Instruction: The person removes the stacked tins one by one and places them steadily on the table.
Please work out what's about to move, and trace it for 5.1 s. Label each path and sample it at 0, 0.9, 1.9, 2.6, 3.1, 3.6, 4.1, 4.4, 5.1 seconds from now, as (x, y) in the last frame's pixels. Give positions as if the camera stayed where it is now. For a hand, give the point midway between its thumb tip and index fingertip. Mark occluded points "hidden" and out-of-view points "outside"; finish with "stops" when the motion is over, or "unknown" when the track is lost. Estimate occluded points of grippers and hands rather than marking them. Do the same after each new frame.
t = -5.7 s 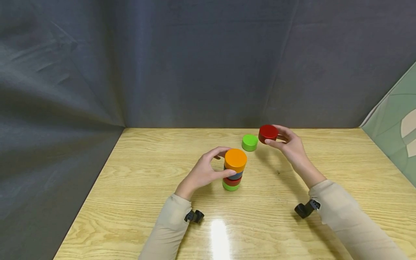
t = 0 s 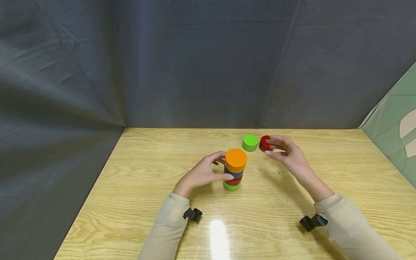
orange round tin: (236, 160) (236, 160) (236, 160) (237, 160) (236, 160) (237, 160) (243, 159) (248, 159) (258, 157)
right hand: (272, 144) (262, 152) (248, 158) (244, 159) (243, 159) (244, 159) (249, 158) (254, 157) (265, 155)

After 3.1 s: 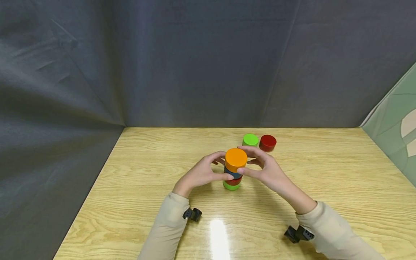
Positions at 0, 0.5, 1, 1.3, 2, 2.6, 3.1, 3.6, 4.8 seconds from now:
orange round tin: (236, 160) (237, 160) (243, 159) (248, 158) (258, 157) (267, 156) (273, 152) (277, 150) (287, 144)
right hand: (243, 159) (243, 158) (249, 157) (254, 156) (264, 155) (274, 154) (280, 151) (285, 149) (294, 142)

